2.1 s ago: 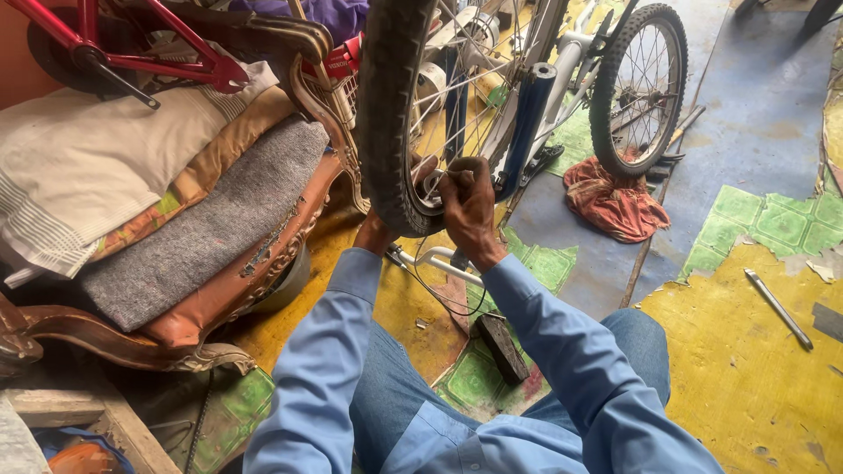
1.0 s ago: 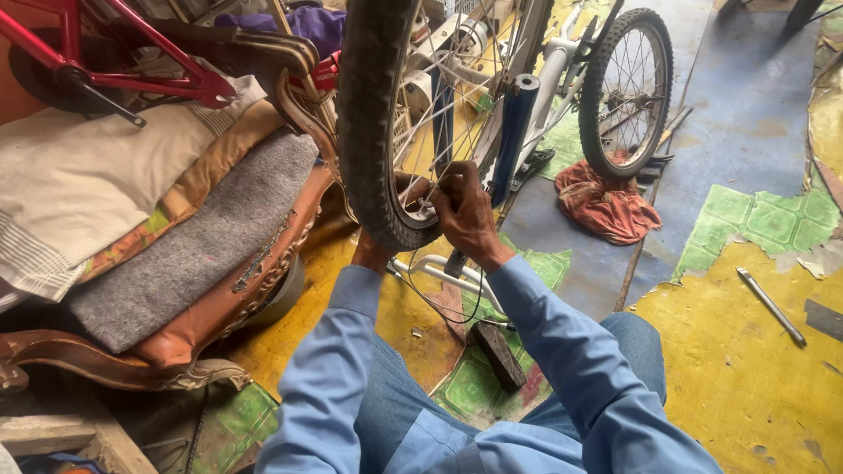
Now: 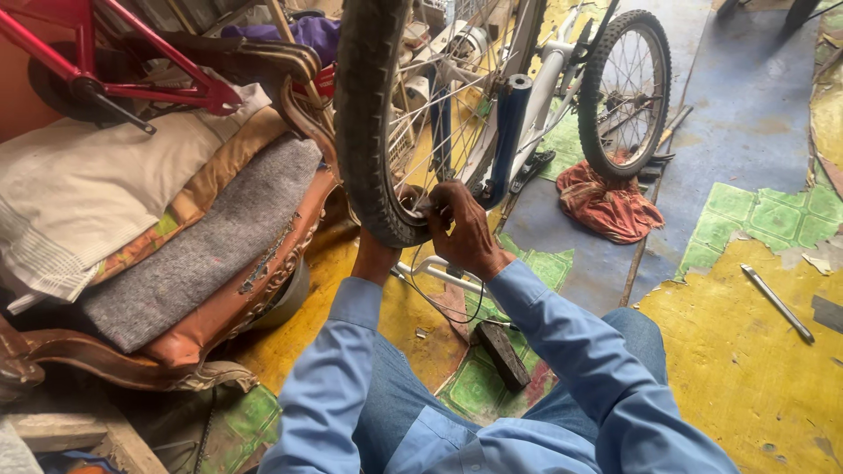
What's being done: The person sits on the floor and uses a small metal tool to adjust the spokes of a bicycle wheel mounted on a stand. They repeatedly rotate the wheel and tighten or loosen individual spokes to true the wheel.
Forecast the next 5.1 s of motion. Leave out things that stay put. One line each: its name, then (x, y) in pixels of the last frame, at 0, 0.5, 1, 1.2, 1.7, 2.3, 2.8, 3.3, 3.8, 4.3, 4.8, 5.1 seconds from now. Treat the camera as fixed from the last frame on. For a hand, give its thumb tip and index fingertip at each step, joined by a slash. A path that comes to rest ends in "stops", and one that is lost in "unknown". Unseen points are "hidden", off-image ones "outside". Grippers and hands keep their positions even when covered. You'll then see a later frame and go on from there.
small metal spoke wrench: (425, 205) (510, 159) (523, 117) (518, 116) (514, 122) stops
left hand: (413, 206)/(417, 198) (407, 189)/(420, 183) (415, 189)/(422, 176) (406, 183)/(414, 170) (406, 177)/(415, 167) (353, 138)/(366, 127) (362, 171)/(364, 158) (363, 206)/(367, 186) (379, 209)/(377, 191) (381, 198)/(385, 188) (359, 194)/(376, 187) (364, 194)/(377, 183)
right hand: (432, 212)/(435, 196) (511, 162)/(505, 165) (526, 123)/(521, 117) (518, 121)/(513, 117) (515, 129)/(511, 126) (516, 130)/(509, 132) (516, 132)/(507, 132) (517, 131)/(508, 121) (517, 130)/(509, 124) (518, 128)/(511, 125) stops

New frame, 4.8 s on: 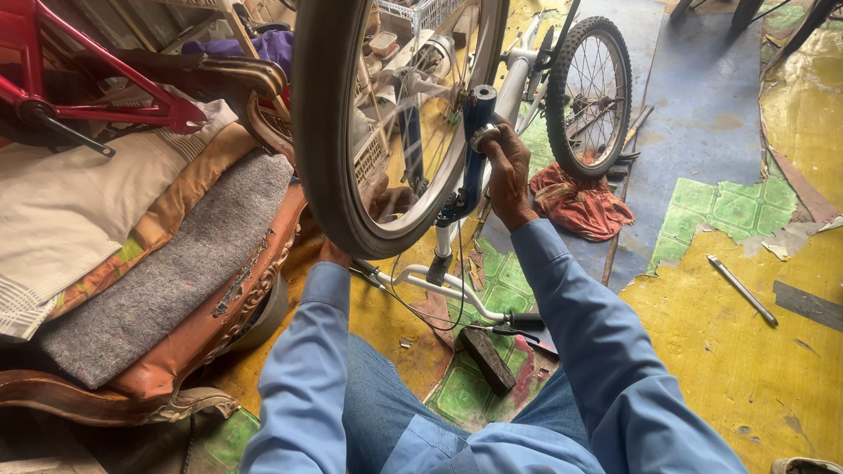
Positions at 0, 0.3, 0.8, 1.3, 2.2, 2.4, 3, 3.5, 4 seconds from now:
bicycle front wheel with black tire: (398, 88) (398, 89) (397, 91) (399, 90) (400, 89) (402, 86) (403, 89) (403, 88) (418, 77)
left hand: (332, 210)/(350, 201) (338, 209)/(352, 197) (350, 203)/(359, 191) (343, 205)/(352, 195) (357, 190)/(360, 177) (364, 186)/(368, 176) (359, 187)/(362, 181) (363, 189)/(366, 185) (375, 184)/(380, 183)

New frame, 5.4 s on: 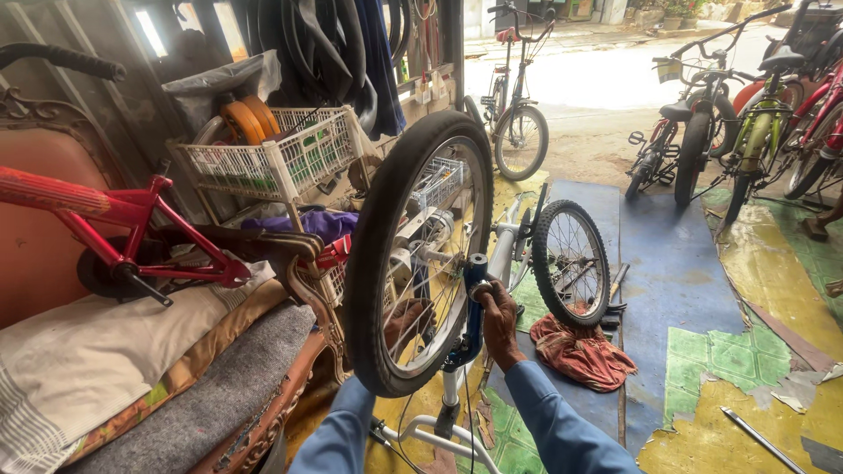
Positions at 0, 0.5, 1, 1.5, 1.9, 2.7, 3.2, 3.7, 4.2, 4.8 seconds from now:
bicycle front wheel with black tire: (421, 253) (420, 251) (422, 251) (427, 249) (426, 242) stops
left hand: (420, 319)/(427, 328) (424, 328)/(430, 338) (414, 322)/(420, 334) (409, 308)/(421, 324) (403, 317)/(418, 331) (401, 347)/(413, 356) (407, 328)/(419, 339) (395, 337)/(404, 341) (398, 325)/(407, 326) (397, 327)/(405, 325)

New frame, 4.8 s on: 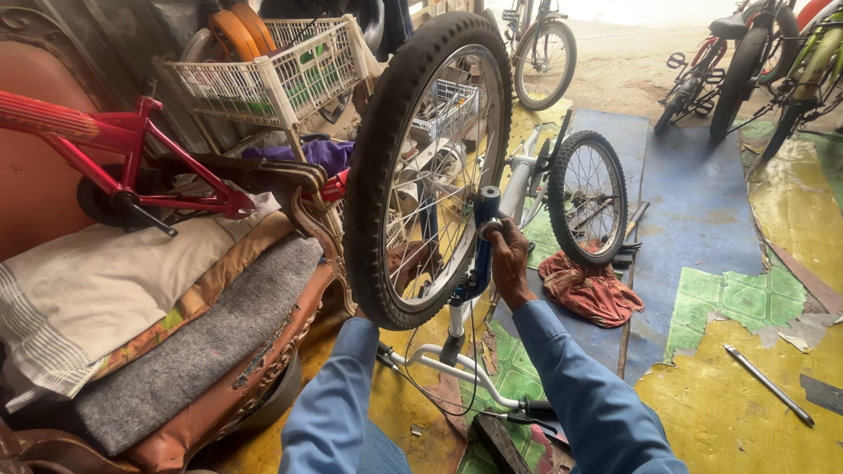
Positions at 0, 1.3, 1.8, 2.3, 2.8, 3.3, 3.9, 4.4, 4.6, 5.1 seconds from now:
small metal spoke wrench: (490, 226) (448, 268) (456, 269) (440, 274) (433, 275) (455, 266) (447, 270) (447, 271) (447, 271) (464, 260)
left hand: (400, 264)/(408, 262) (399, 268)/(408, 259) (407, 283)/(420, 265) (394, 275)/(407, 263) (402, 268)/(415, 264) (391, 274)/(400, 258) (389, 284)/(397, 263) (377, 260)/(391, 260) (379, 252)/(392, 253) (379, 268)/(387, 259)
right hand: (492, 230)/(486, 229) (450, 268)/(450, 263) (469, 284)/(451, 272) (441, 252)/(436, 273) (421, 250)/(417, 260) (437, 262)/(457, 254) (428, 259)/(436, 271) (426, 267)/(443, 261) (423, 269)/(437, 264) (438, 265)/(461, 248)

